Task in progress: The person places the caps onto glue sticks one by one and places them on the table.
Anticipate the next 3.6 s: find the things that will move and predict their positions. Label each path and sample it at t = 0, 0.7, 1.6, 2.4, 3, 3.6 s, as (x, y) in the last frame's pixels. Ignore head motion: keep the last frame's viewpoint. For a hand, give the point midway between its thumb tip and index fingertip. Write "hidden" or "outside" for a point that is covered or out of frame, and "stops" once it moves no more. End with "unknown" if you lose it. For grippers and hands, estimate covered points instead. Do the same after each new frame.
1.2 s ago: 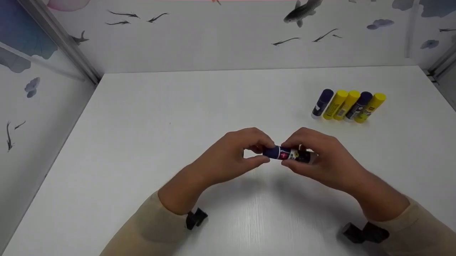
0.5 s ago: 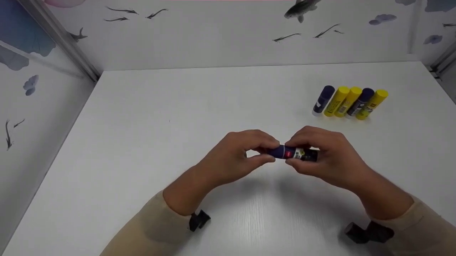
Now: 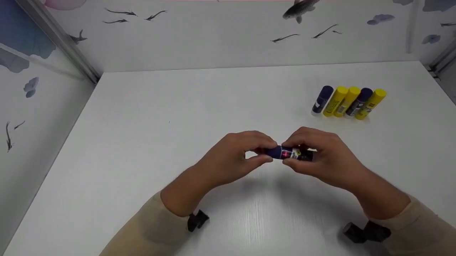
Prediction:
dark blue glue stick with cap: (289, 154) (288, 157) (313, 146) (370, 119) (398, 107) (388, 103)
left hand: (277, 157) (280, 157) (275, 149) (270, 141) (285, 145) (297, 149)
right hand: (285, 158) (284, 161) (310, 150) (368, 117) (396, 106) (385, 104)

